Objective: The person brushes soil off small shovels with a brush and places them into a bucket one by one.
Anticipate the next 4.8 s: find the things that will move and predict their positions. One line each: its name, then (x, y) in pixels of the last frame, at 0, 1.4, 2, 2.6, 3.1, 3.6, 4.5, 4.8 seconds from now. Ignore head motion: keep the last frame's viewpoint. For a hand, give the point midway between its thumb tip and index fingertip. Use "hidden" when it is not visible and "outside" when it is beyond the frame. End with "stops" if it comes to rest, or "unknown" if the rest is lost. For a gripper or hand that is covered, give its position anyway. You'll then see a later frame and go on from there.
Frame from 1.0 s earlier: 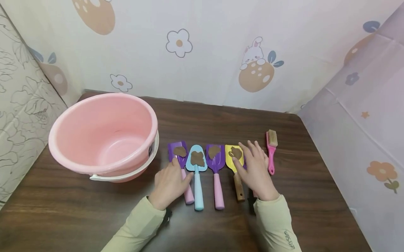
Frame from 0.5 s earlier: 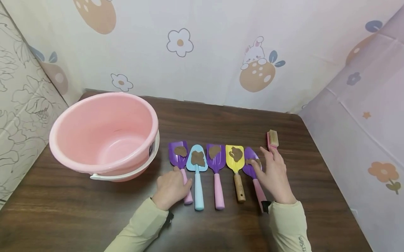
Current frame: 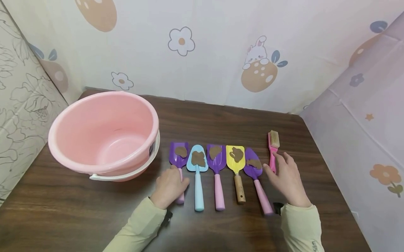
purple square shovel with pink handle: (180, 167) (185, 166) (188, 170) (192, 171) (193, 173) (193, 179) (194, 181) (196, 184)
pink scrub brush: (273, 149) (279, 155) (276, 153) (223, 169) (218, 169) (243, 155) (209, 175) (219, 162)
left hand: (186, 178) (188, 181) (194, 182) (198, 182) (199, 186) (197, 191) (199, 195) (201, 199)
right hand: (277, 161) (284, 165) (289, 162) (241, 180) (236, 180) (255, 168) (226, 186) (236, 175)

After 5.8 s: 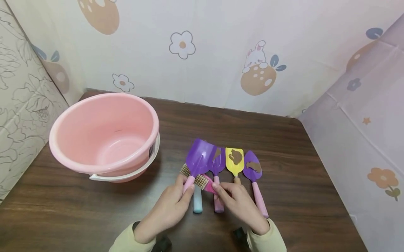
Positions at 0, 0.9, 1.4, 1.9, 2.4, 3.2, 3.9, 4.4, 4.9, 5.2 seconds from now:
purple square shovel with pink handle: (193, 175) (192, 175) (193, 186) (188, 181) (141, 146) (109, 124) (124, 136) (122, 141) (121, 153) (120, 153)
pink scrub brush: (208, 185) (216, 182) (227, 173) (235, 166) (240, 167) (239, 170) (236, 172) stops
left hand: (199, 186) (199, 187) (199, 197) (194, 197) (137, 169) (106, 134) (123, 141) (118, 147) (102, 159) (116, 158)
right hand: (222, 193) (228, 189) (239, 183) (246, 178) (253, 181) (252, 184) stops

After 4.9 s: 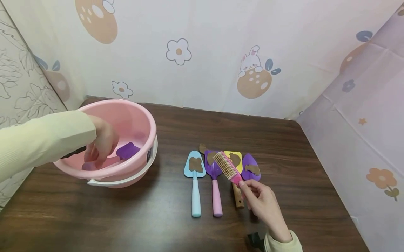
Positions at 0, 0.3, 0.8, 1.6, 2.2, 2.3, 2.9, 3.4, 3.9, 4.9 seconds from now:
light blue shovel: (195, 181) (195, 181) (195, 181) (195, 181) (194, 179) (194, 179) (186, 179) stops
pink scrub brush: (233, 175) (233, 175) (234, 174) (231, 173) (226, 172) (226, 172) (225, 172) (213, 178) (213, 178) (222, 170)
left hand: (100, 163) (114, 162) (143, 126) (184, 184) (199, 184) (200, 187) (192, 186) (191, 189) (194, 192) (192, 189)
right hand: (246, 187) (246, 186) (246, 186) (243, 185) (238, 182) (238, 183) (239, 183) (227, 187) (226, 187) (237, 178)

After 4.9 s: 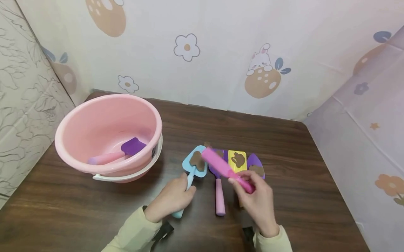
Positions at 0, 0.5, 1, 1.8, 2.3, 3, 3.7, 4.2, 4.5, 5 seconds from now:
light blue shovel: (190, 179) (195, 182) (197, 183) (193, 184) (191, 183) (193, 186) (197, 177) (199, 184) (199, 183) (199, 180)
pink scrub brush: (227, 170) (216, 173) (226, 166) (210, 180) (240, 164) (221, 168) (215, 183) (232, 169) (237, 165) (217, 184)
left hand: (196, 188) (201, 192) (202, 194) (200, 193) (198, 192) (199, 196) (205, 187) (206, 195) (206, 193) (207, 190)
right hand: (242, 179) (229, 183) (240, 176) (224, 188) (251, 176) (233, 179) (228, 191) (241, 181) (248, 179) (231, 191)

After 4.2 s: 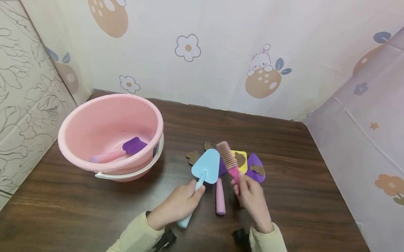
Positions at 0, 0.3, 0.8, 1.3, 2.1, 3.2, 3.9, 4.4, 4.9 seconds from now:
light blue shovel: (199, 183) (200, 182) (200, 178) (199, 188) (186, 169) (134, 125) (108, 117) (121, 128) (120, 137)
pink scrub brush: (232, 168) (238, 164) (217, 183) (246, 165) (245, 169) (243, 171) stops
left hand: (206, 193) (207, 192) (207, 188) (204, 198) (193, 176) (134, 134) (108, 121) (122, 132) (121, 140)
right hand: (241, 180) (248, 178) (231, 190) (256, 177) (255, 180) (253, 182) (250, 181) (249, 182) (251, 187)

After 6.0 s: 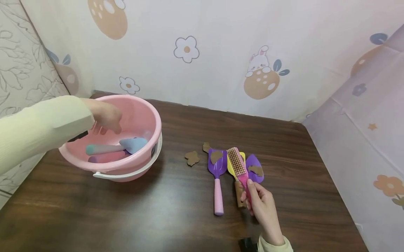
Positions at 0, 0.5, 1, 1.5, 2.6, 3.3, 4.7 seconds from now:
purple square shovel with pink handle: (217, 178) (217, 178) (217, 178) (217, 178) (203, 176) (203, 180) (200, 180)
pink scrub brush: (242, 174) (245, 172) (244, 171) (241, 169) (235, 172) (218, 177) (214, 175)
left hand: (122, 132) (149, 123) (188, 165) (214, 191) (209, 190) (208, 186) (207, 190)
right hand: (252, 185) (255, 184) (253, 182) (252, 181) (245, 184) (231, 188) (228, 185)

